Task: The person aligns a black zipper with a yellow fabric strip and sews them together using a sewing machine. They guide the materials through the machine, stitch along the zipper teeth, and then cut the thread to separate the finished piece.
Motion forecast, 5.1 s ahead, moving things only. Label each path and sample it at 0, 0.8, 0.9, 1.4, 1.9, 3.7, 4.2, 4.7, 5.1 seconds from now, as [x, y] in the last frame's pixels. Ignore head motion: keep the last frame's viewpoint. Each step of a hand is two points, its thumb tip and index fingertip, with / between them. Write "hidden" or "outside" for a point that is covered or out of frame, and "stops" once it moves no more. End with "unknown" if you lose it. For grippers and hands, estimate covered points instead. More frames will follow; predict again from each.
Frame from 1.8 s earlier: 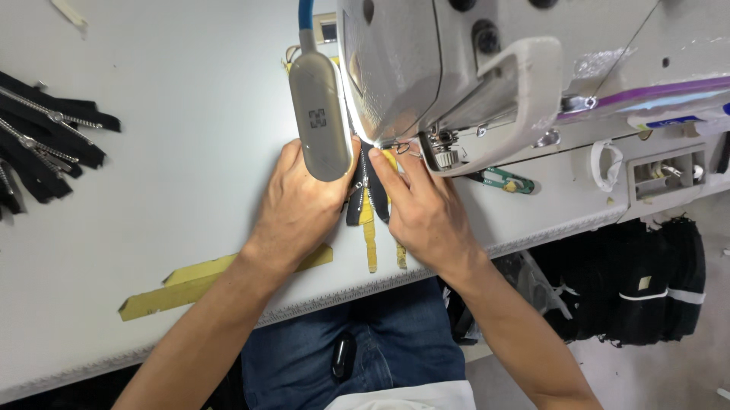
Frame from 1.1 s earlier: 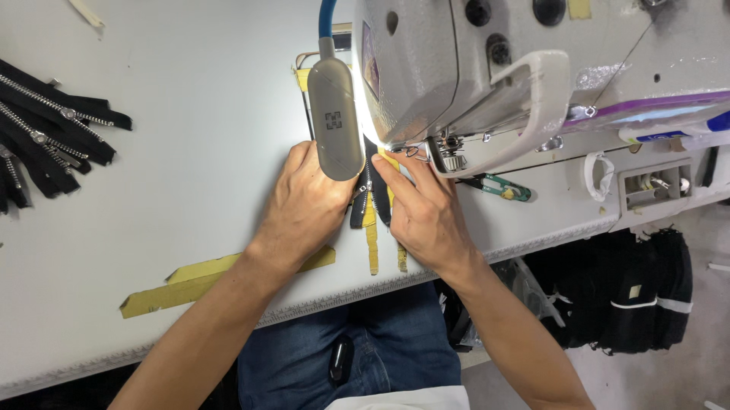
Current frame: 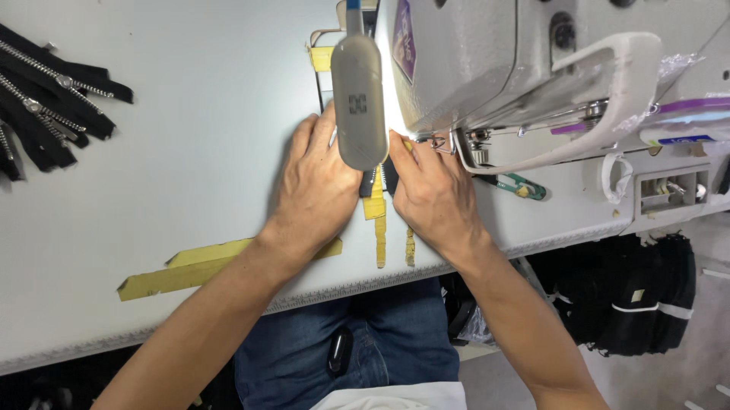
black zipper with metal teeth: [379, 177] [387, 161] [384, 156] [385, 165] [386, 175] [375, 147] [375, 148] [378, 139] [387, 149]
left hand: [354, 146]/[367, 129] [363, 152]/[377, 145] [358, 152]/[373, 144] [368, 161]/[359, 163] [372, 121]/[381, 123] unknown
right hand: [415, 159]/[388, 141] [424, 165]/[387, 145] [421, 163]/[386, 145] [387, 196]/[389, 183] [388, 199]/[379, 196] [390, 198]/[386, 192] [393, 199]/[386, 194] [387, 194]/[385, 193] [404, 199]/[390, 179]

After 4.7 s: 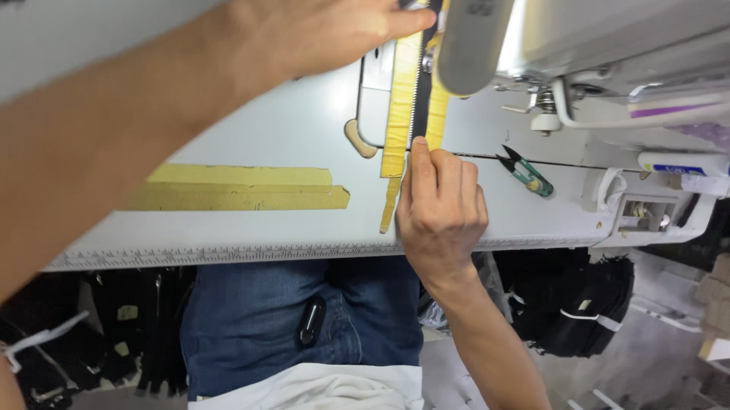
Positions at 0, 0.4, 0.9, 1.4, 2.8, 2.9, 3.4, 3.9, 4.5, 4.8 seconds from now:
black zipper with metal teeth: [423, 85] [432, 98] [438, 116] [430, 105] [436, 75] [437, 74] [363, 17] outside [362, 6] outside
left hand: [375, 9]/[414, 19] [396, 101]/[438, 78] [410, 99]/[445, 87] [408, 105]/[422, 97] [408, 106]/[437, 88] [410, 108]/[436, 83] [407, 103]/[427, 85] [387, 87]/[400, 74] [399, 90]/[427, 84] [402, 83]/[407, 101]
right hand: [420, 150]/[418, 148] [432, 162]/[428, 133] [444, 155]/[435, 137] [424, 151]/[428, 112] [427, 129]/[432, 94] [423, 129]/[431, 93] [424, 122]/[430, 94] [426, 110]/[428, 93] [424, 123]/[433, 92] [426, 118]/[433, 91]

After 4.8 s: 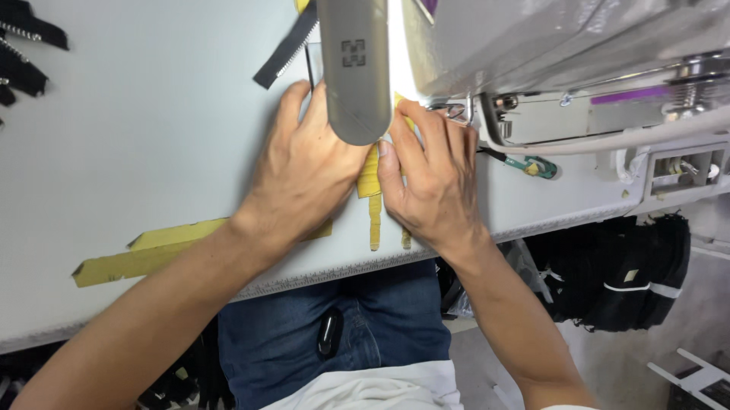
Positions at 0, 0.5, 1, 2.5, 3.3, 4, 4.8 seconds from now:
black zipper with metal teeth: [292, 43] [298, 23] [283, 34] [269, 51] [274, 11] stops
left hand: [352, 117]/[363, 131] [347, 125]/[364, 110] [346, 120]/[356, 99] [344, 121]/[364, 103] [323, 122]/[361, 86] [317, 113]/[334, 99] [332, 116]/[356, 89]
right hand: [388, 142]/[390, 113] [389, 138]/[390, 105] [380, 138]/[389, 119] [396, 145]/[388, 110] [392, 150]/[391, 115] [393, 144]/[390, 93] [390, 150]/[394, 120]

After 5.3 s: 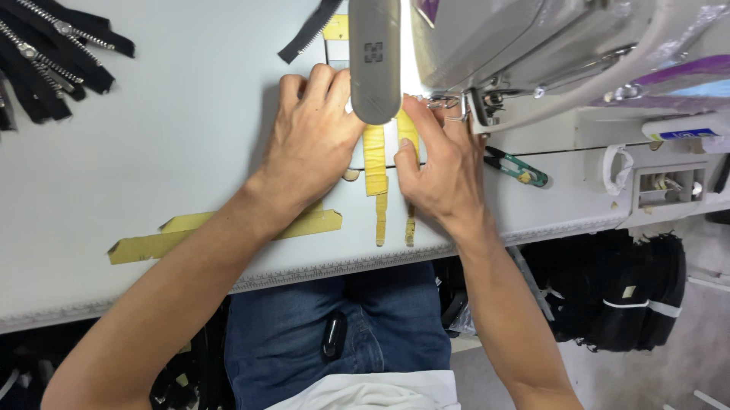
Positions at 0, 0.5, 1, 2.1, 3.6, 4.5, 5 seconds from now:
black zipper with metal teeth: [310, 28] [300, 47] hidden hidden [234, 115] [313, 246] [386, 242]
green thread snips: [519, 170] [504, 157] hidden hidden [480, 121] [501, 139] [501, 139]
left hand: [339, 113]/[354, 113] [354, 123]/[385, 76] [344, 109]/[360, 99] [354, 113]/[385, 103] [76, 170]/[106, 135] [202, 222]/[199, 202] [339, 159]/[306, 127]
right hand: [409, 143]/[404, 97] [518, 166]/[511, 145] [441, 133]/[435, 115] [423, 108]/[435, 122] [461, 152]/[456, 134] [332, 225]/[335, 224] [409, 203]/[425, 177]

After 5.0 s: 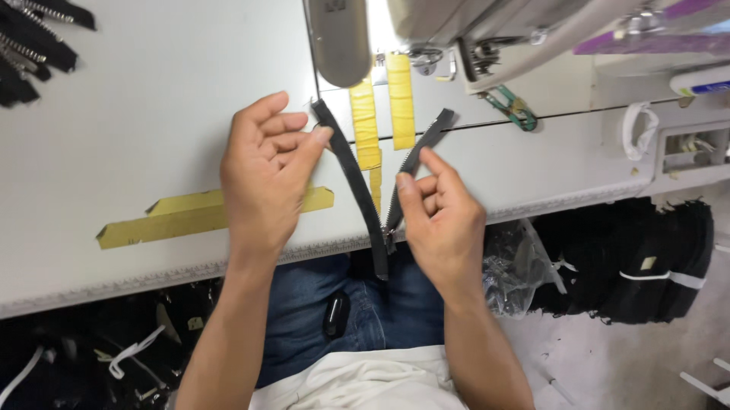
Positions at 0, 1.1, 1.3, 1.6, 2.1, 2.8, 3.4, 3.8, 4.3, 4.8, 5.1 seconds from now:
black zipper with metal teeth: [379, 222] [363, 173] [379, 169] [363, 165] stops
black fabric strip: outside outside outside outside outside [285, 326] [231, 232] [232, 226] stops
left hand: [324, 135]/[287, 101] [391, 208]/[366, 174] [395, 211]/[377, 182] [157, 208]/[107, 187] outside [81, 357]/[124, 310] [202, 235]/[193, 236] [184, 231]/[181, 237] [181, 229]/[172, 241] [180, 224]/[168, 246] [179, 222]/[166, 246]
right hand: [404, 180]/[422, 151] [375, 117]/[370, 101] [381, 128]/[374, 100] [417, 141]/[403, 122] [321, 245]/[311, 221] [278, 322]/[260, 305] [296, 230]/[299, 223] [317, 213]/[318, 215] stops

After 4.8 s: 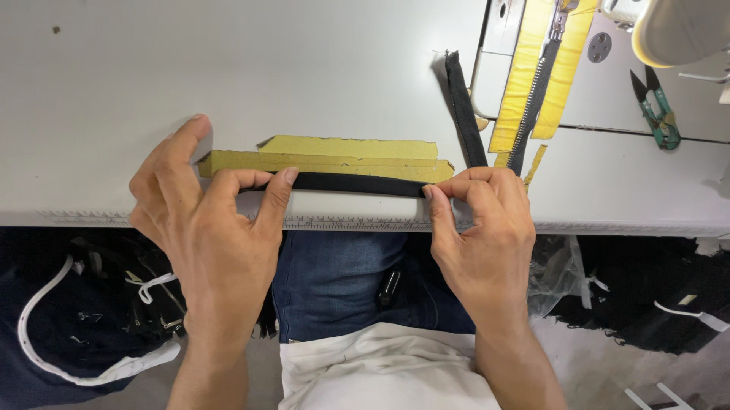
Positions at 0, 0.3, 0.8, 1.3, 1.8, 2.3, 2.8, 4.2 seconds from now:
left hand: [296, 173]/[271, 192] [296, 170]/[268, 192] [293, 163]/[266, 179] [293, 184]/[280, 178] [285, 205]/[277, 188] [291, 226]/[265, 192] [344, 244]/[339, 198] [255, 208]/[226, 181]
right hand: [435, 188]/[440, 193] [436, 188]/[441, 194] [432, 185]/[452, 177] [424, 233]/[409, 203] [424, 228]/[414, 205] [425, 231]/[417, 207] [411, 226]/[388, 199] [443, 239]/[420, 204]

